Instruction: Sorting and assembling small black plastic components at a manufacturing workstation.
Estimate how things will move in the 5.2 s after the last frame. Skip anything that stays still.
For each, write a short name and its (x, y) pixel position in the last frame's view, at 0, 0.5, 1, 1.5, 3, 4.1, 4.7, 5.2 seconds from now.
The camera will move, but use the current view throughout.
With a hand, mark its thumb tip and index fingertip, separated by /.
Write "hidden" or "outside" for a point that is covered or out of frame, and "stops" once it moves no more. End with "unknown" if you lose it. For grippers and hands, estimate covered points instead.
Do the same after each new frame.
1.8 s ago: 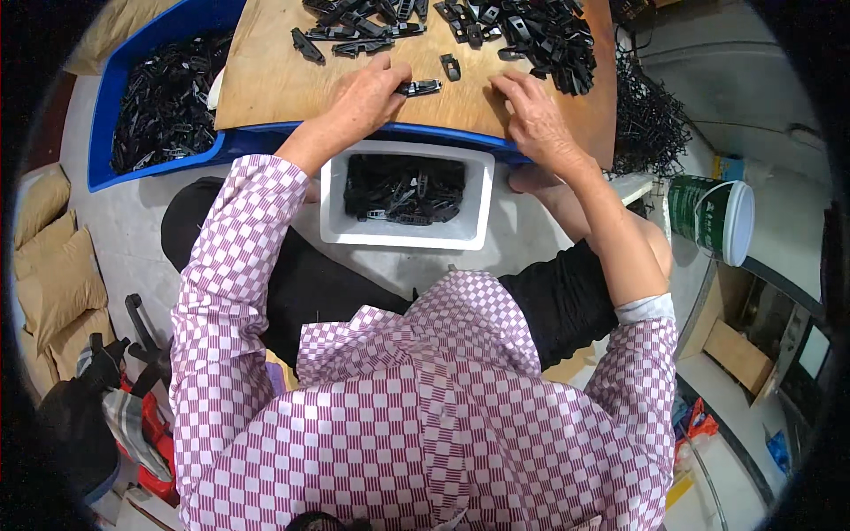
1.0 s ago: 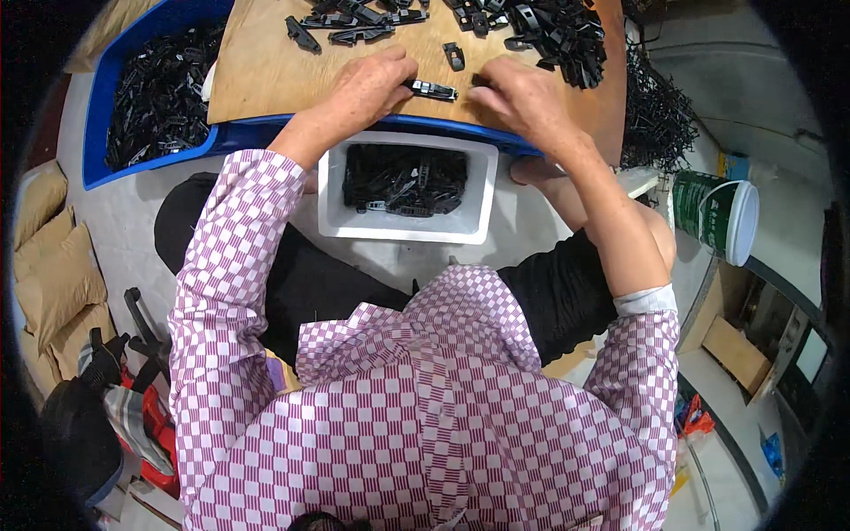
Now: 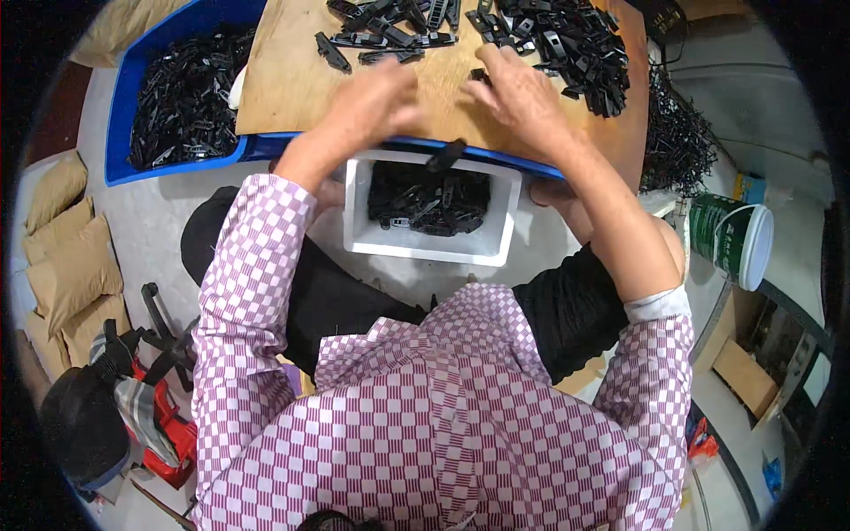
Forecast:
black plastic clip: (392, 56) (440, 70) (454, 100) (441, 113) (442, 129) stops
black plastic clip: (332, 53) (332, 53) (332, 53) (332, 53) (377, 80) (456, 90) (450, 88) (447, 92)
small black plastic cap: (479, 76) (488, 91) (487, 91) (471, 96) hidden hidden hidden hidden
small black plastic cap: hidden hidden hidden hidden (509, 62) (495, 78) (470, 93) (473, 90)
left hand: (414, 118)/(408, 100) (432, 83)/(438, 54) (438, 85)/(456, 67) (428, 106)/(428, 89) (371, 82)/(374, 67) (430, 85)/(436, 70) (430, 87)/(428, 76) (427, 96)/(426, 86)
right hand: (470, 87)/(476, 73) (495, 85)/(490, 75) (491, 96)/(498, 83) (474, 104)/(484, 93) (510, 68)/(509, 56) (488, 87)/(506, 80) (474, 106)/(488, 94) (483, 97)/(494, 85)

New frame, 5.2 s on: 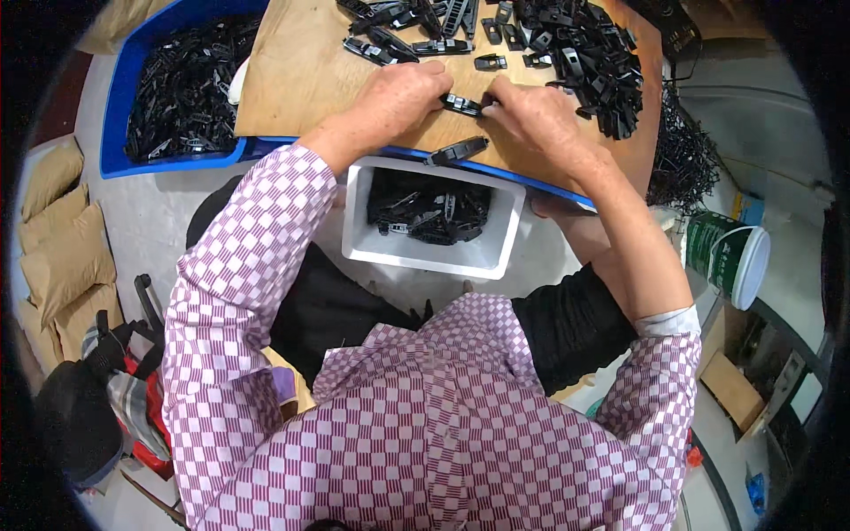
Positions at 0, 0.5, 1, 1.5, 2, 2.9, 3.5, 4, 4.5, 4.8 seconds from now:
black plastic clip: (461, 105) (455, 103) (457, 151) stops
black plastic clip: (369, 52) (369, 52) (364, 47) (464, 80) (475, 136) (461, 123) stops
black plastic clip: (393, 44) (393, 44) (393, 44) (393, 44) (393, 44) (393, 44) (443, 45) (465, 93) (463, 96) (458, 96)
small black plastic cap: (486, 101) (467, 108) hidden hidden hidden hidden hidden hidden hidden hidden
small black plastic cap: (490, 62) (490, 62) (500, 72) (508, 82) (499, 136) (472, 127) hidden hidden hidden hidden
small black plastic cap: hidden hidden hidden hidden (560, 90) (560, 90) (531, 78) (521, 94) (481, 101) (465, 101)
left hand: (437, 103)/(437, 93) (440, 110)/(440, 100) (384, 70)/(376, 60) (436, 89)/(447, 78) (444, 132)/(458, 120) (439, 124)/(439, 112) (433, 60)/(439, 31) (450, 95)/(447, 71) (444, 99)/(441, 88) (437, 97)/(439, 83)
right hand: (496, 109)/(508, 98) (469, 120)/(482, 109) (488, 76)/(483, 54) (517, 90)/(517, 76) (502, 144)/(504, 128) (484, 130)/(491, 117) (535, 84)/(533, 63) (520, 103)/(524, 88) (483, 113)/(494, 103) (470, 105)/(477, 94)

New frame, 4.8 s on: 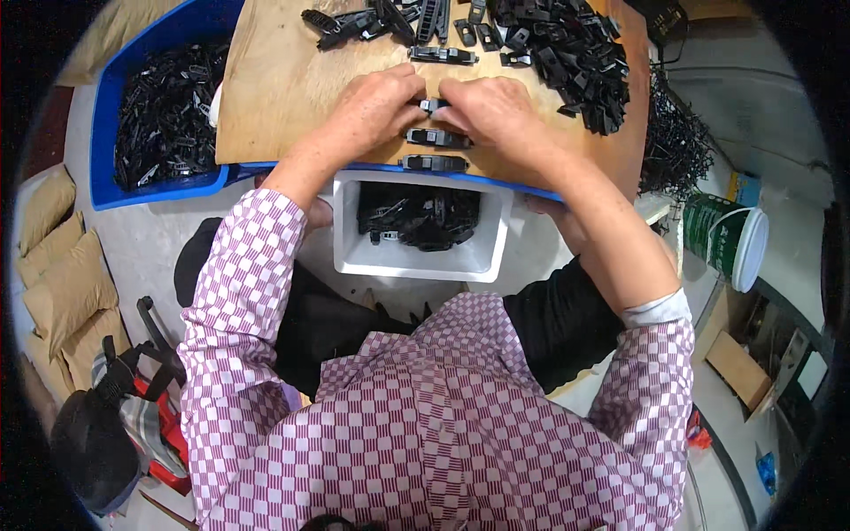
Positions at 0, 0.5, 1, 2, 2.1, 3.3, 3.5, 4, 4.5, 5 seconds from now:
black plastic clip: (442, 54) (458, 77) (431, 80) (435, 85) (435, 85) (435, 88) (436, 87) (427, 102) hidden hidden
black plastic clip: hidden hidden hidden (423, 12) (423, 12) (423, 12) (419, 7) outside (434, 80) (446, 122)
small black plastic cap: (515, 58) (506, 77) (497, 95) (447, 86) (447, 85) hidden hidden hidden hidden hidden
small black plastic cap: hidden hidden hidden hidden hidden (466, 77) (454, 73) (438, 82) (437, 179) (476, 113)
left hand: (414, 103)/(414, 89) (450, 75)/(448, 58) (420, 73)/(437, 57) (423, 86)/(423, 75) (421, 86)/(422, 74) (411, 25)/(382, 22) (418, 16)/(389, 13) (421, 8)/(397, 3) (412, 79)/(403, 84) (422, 113)/(412, 103)
right hand: (448, 108)/(455, 96) (506, 72)/(502, 64) (497, 84)/(488, 70) (451, 99)/(466, 91) (450, 97)/(465, 89) (472, 81)/(475, 66) (459, 81)/(465, 71) (454, 93)/(458, 85) (447, 179)/(448, 169) (480, 123)/(486, 111)

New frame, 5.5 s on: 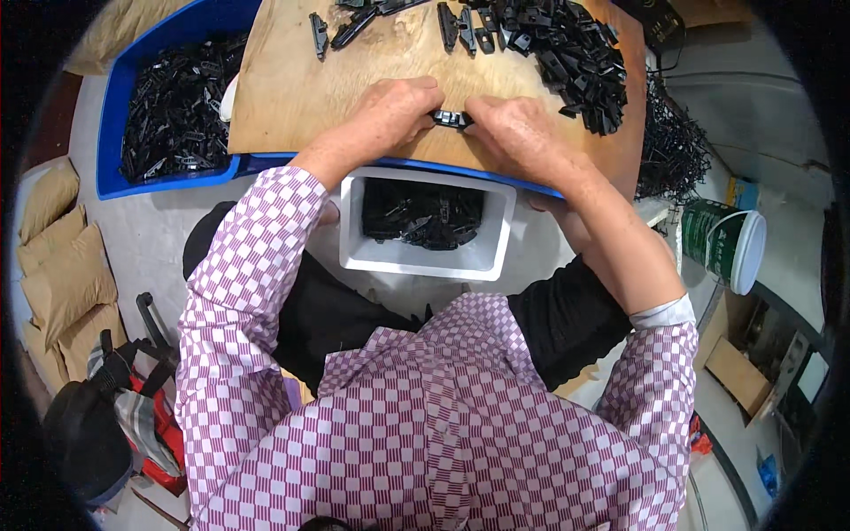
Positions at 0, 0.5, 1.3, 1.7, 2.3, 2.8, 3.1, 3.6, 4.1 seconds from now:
black plastic clip: (466, 31) (466, 31) (480, 50) (463, 88) (463, 101) (459, 101) (453, 102) (459, 107) (452, 110)
small black plastic cap: hidden hidden hidden (486, 99) (492, 93) (473, 97) (468, 101) (483, 108) hidden
left hand: (428, 123)/(427, 111) (445, 67)/(444, 46) (464, 57)/(451, 45) (432, 86)/(438, 73) (424, 102)/(430, 94) (429, 102)/(434, 97) stops
right hand: (472, 129)/(484, 120) (480, 81)/(487, 71) (493, 74)/(491, 60) (489, 99)/(492, 93) (495, 101)/(498, 86) (477, 105)/(484, 93) (467, 112)/(478, 99) (483, 117)/(492, 104) (466, 113)/(472, 97)

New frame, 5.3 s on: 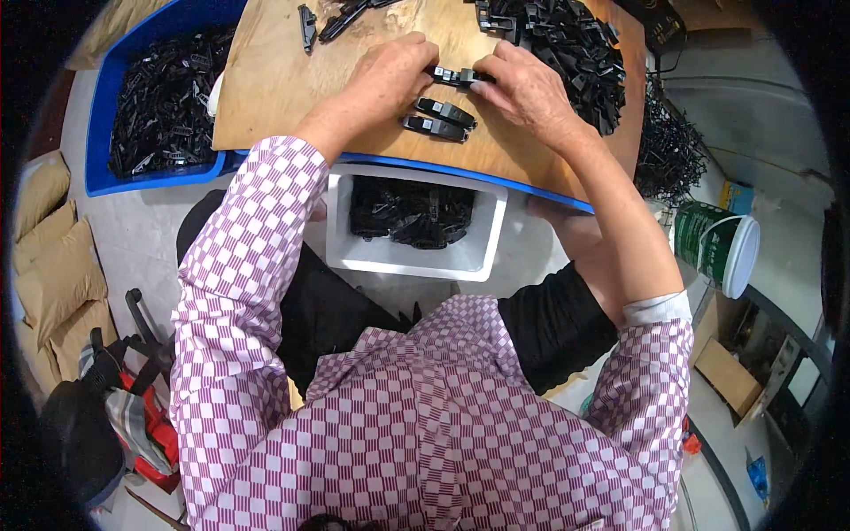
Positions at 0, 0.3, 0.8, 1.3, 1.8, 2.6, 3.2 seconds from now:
black plastic clip: (434, 127) (434, 127) (438, 165) hidden hidden hidden hidden
black plastic clip: (445, 113) (445, 113) (440, 150) hidden hidden hidden hidden
black plastic clip: (449, 77) (447, 77) (445, 141) (439, 154) (439, 154) hidden hidden
black plastic clip: hidden hidden hidden (375, 37) (396, 87) (385, 93) (385, 93)
black plastic clip: hidden hidden hidden (366, 9) (406, 53) stops
black plastic clip: hidden hidden hidden hidden (493, 112) (493, 112) (465, 146)
left hand: (426, 75)/(428, 66) (427, 78)/(427, 68) (378, 48)/(370, 29) (371, 50)/(367, 32) (384, 102)/(379, 83) (451, 182)/(452, 159) (424, 136)/(430, 122)
right hand: (482, 81)/(487, 68) (472, 89)/(479, 78) (446, 103)/(446, 84) (387, 30)/(384, 8) (501, 63)/(493, 41) (518, 71)/(515, 55) (484, 95)/(479, 71)

